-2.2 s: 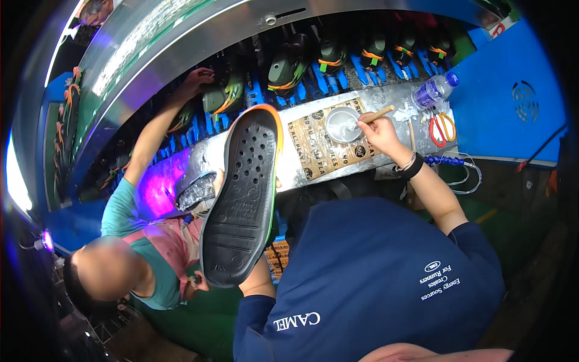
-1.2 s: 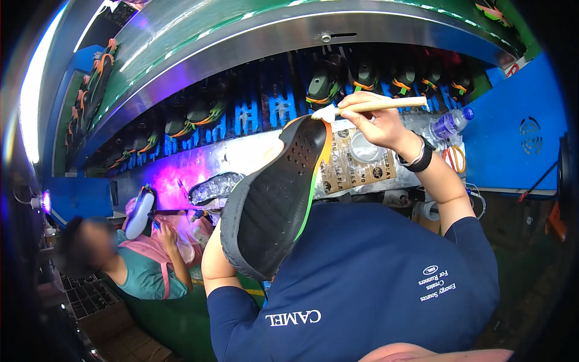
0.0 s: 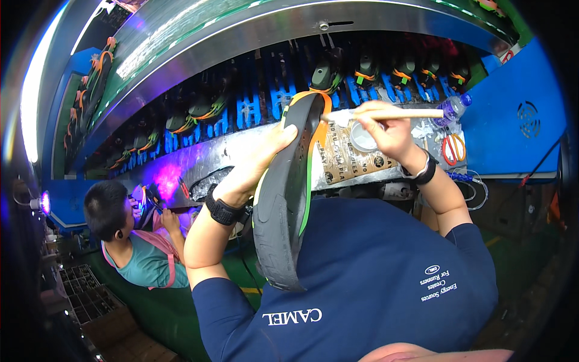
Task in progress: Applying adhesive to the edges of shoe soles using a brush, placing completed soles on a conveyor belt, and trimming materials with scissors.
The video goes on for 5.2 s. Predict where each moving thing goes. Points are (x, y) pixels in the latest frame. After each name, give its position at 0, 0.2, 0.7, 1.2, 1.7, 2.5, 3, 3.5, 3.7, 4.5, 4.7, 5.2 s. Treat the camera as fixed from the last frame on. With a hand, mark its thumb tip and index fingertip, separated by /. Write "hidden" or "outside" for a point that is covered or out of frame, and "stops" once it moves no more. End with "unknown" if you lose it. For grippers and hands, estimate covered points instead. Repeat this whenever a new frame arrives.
black shoe sole with orange and green rim: (288, 186) (287, 186) (290, 181) (298, 179) (183, 116) outside stops
wooden glue brush: (385, 114) (377, 129) (348, 140) (350, 191) (453, 91) (459, 153) (421, 134) (443, 133) stops
wooden applicator stick with wrapped tip: (431, 148) (431, 148) (431, 148) (431, 148) (431, 148) (431, 148) (431, 148) (428, 157) (427, 160) (446, 178) (443, 180) (435, 176)
small white cloth piece: hidden hidden hidden hidden hidden hidden hidden hidden (420, 133) (433, 160) (430, 163) (426, 153)
left hand: (295, 130)/(307, 131) (294, 128)/(303, 122) (299, 120)/(306, 113) (297, 117)/(300, 110) (140, 107)/(169, 77) (337, 144)/(365, 115) (355, 187)/(359, 170) (394, 180)/(391, 170) (399, 148)/(396, 143) (431, 157)/(435, 165) (409, 154)/(410, 154) (416, 146)/(418, 142)
right hand: (363, 118)/(360, 116) (361, 135)/(357, 135) (354, 152)/(352, 151) (351, 196)/(348, 189) (423, 124)/(418, 115) (427, 164)/(430, 158) (396, 151)/(395, 133) (415, 151)/(421, 147) (419, 151)/(422, 150) (434, 156)/(424, 162) (430, 156)/(420, 161) (427, 159)/(422, 152)

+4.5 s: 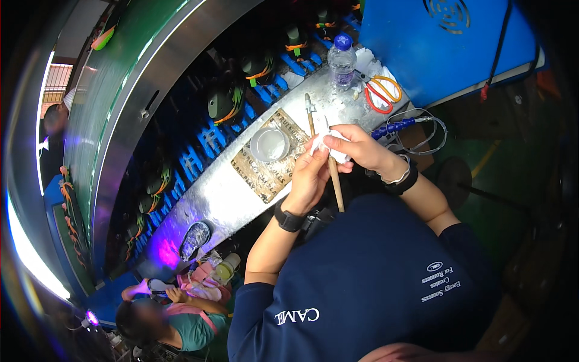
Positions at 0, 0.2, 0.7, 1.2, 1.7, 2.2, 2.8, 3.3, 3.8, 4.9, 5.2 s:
wooden applicator stick with wrapped tip: (334, 172) (334, 174) (327, 170) (317, 172) (311, 172) (311, 174) (319, 179) (317, 180) (312, 185) (314, 182) (314, 180)
red and yellow handled scissors: (377, 91) (377, 91) (377, 91) (377, 91) (377, 91) (377, 91) (377, 91) (369, 88) (375, 92) (378, 187) (377, 186)
small white cloth piece: (329, 145) (330, 149) (324, 138) (320, 133) (318, 142) (314, 141) (313, 151) (309, 153) (303, 153) (301, 151) (301, 149)
left hand: (324, 144)/(339, 145) (302, 152)/(309, 147) (306, 139)/(312, 129) (304, 137)/(316, 138) (299, 138)/(310, 139) (301, 141)/(311, 139) (306, 146)/(312, 149) (304, 153)/(312, 155) (298, 162)/(304, 161) (301, 160)/(303, 155) (298, 158)/(300, 156)
right hand: (326, 141)/(321, 152) (323, 143)/(318, 152) (324, 147)/(318, 140) (328, 135)/(323, 124) (322, 147)/(321, 142) (315, 147)/(315, 136) (320, 167)/(320, 162) (368, 93)/(370, 86) (376, 92)/(378, 82) (395, 205)/(377, 207) (393, 194)/(376, 208)

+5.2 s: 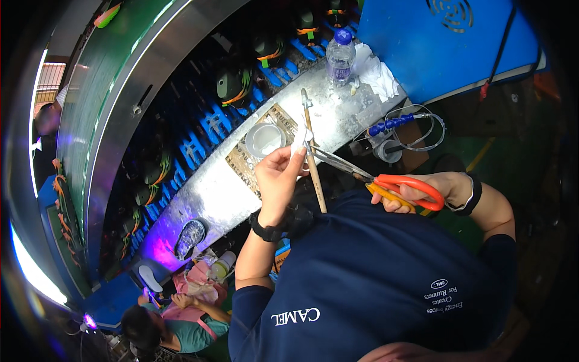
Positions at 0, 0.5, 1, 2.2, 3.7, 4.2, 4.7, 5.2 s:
wooden applicator stick with wrapped tip: (315, 174) (327, 154) (337, 143) (318, 129) stops
red and yellow handled scissors: (380, 181) (383, 158) (369, 148) (357, 141) (352, 130) stops
small white cloth piece: (301, 141) (310, 122) (321, 122) (321, 122) (318, 117) stops
left hand: (299, 150)/(301, 148) (312, 124)/(314, 129) (321, 120)/(323, 126) (320, 121)/(318, 124) (319, 117)/(317, 118) (320, 117)/(320, 118) (321, 116)/(320, 118) (323, 113)/(322, 118)
right hand: (399, 188)/(380, 203) (388, 155)/(379, 181) (370, 149)/(365, 168) (354, 145)/(351, 161) (344, 128)/(347, 153) (344, 127)/(349, 152) (336, 127)/(347, 147) (336, 130)/(352, 147)

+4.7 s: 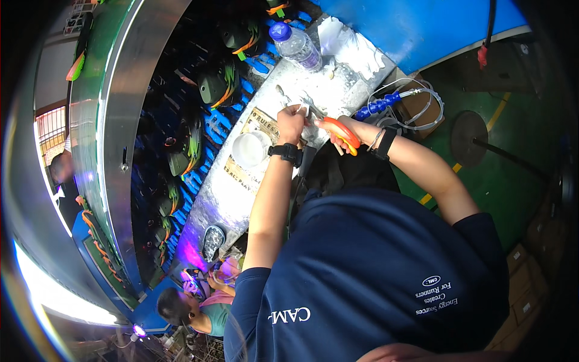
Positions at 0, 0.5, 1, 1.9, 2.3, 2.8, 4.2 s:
wooden applicator stick with wrapped tip: (302, 125) (302, 125) (301, 125) (303, 128) (316, 140) (304, 134) (303, 162)
red and yellow handled scissors: (332, 129) (332, 125) (334, 124) (334, 127) (335, 130) (335, 129) (315, 133)
left hand: (305, 108)/(305, 110) (305, 105)/(306, 110) (304, 105)/(303, 110) (308, 105)/(308, 111) (304, 104)/(304, 107) (297, 105)/(300, 109) (308, 139)/(316, 144)
right hand: (319, 123)/(337, 139) (319, 126)/(341, 139) (321, 130)/(342, 138) (322, 127)/(342, 141) (319, 130)/(343, 142) (320, 132)/(341, 146) (328, 154)/(327, 126)

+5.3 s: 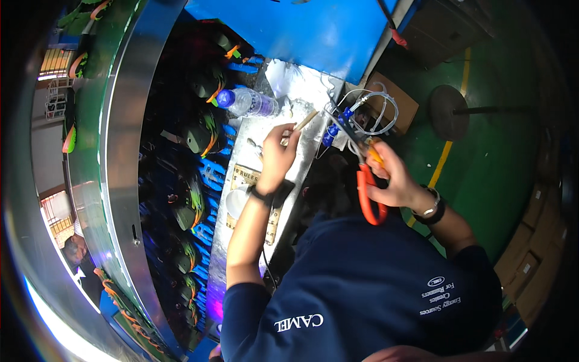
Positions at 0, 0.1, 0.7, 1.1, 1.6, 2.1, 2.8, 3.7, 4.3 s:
wooden applicator stick with wrapped tip: (300, 125) (299, 125) (291, 128) (314, 216) (313, 247) (312, 254) (297, 271) (305, 266) (309, 258)
red and yellow handled scissors: (364, 163) (377, 167) (418, 186) (373, 200) (327, 211) (305, 221) (328, 277) (336, 265) (318, 254)
white cloth strip: hidden hidden (296, 107) (312, 185) (309, 231) (294, 239) (273, 263) (277, 261) (282, 249)
left hand: (298, 133)/(297, 128) (304, 116)/(301, 103) (296, 103)/(293, 101) (296, 173)/(292, 163) (309, 237)/(310, 225) (285, 242)/(293, 235) (276, 267)/(278, 274) (279, 266)/(282, 264) (287, 254)/(290, 255)
right hand: (364, 191)/(366, 154) (374, 194)/(377, 162) (403, 202)/(402, 184) (352, 217)/(357, 198) (314, 227)/(316, 214) (303, 234)/(299, 226) (334, 287)/(331, 281) (328, 273)/(343, 271) (308, 265)/(330, 258)

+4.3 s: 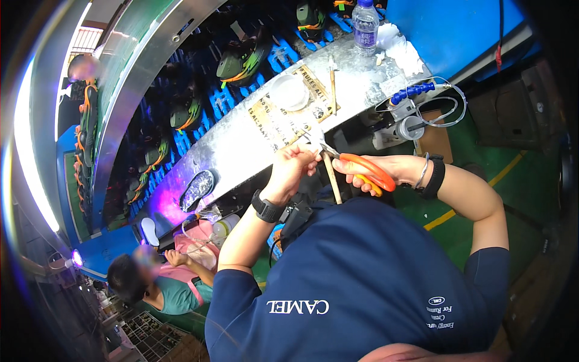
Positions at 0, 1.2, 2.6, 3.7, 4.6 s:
wooden applicator stick with wrapped tip: (329, 170) (339, 170) (335, 134) (322, 145) (320, 147)
red and yellow handled scissors: (351, 163) (361, 154) (367, 137) (368, 149) (389, 164)
white cloth strip: (312, 141) (333, 147) (339, 136) (323, 133) (320, 132)
left hand: (312, 151)/(314, 154) (333, 151)/(338, 151) (340, 141)/(342, 142) (323, 128)/(328, 132) (317, 127)/(323, 127)
right hand: (337, 164)/(355, 180) (348, 150)/(362, 173) (359, 138)/(371, 160) (358, 159)/(377, 166) (386, 175)/(401, 189)

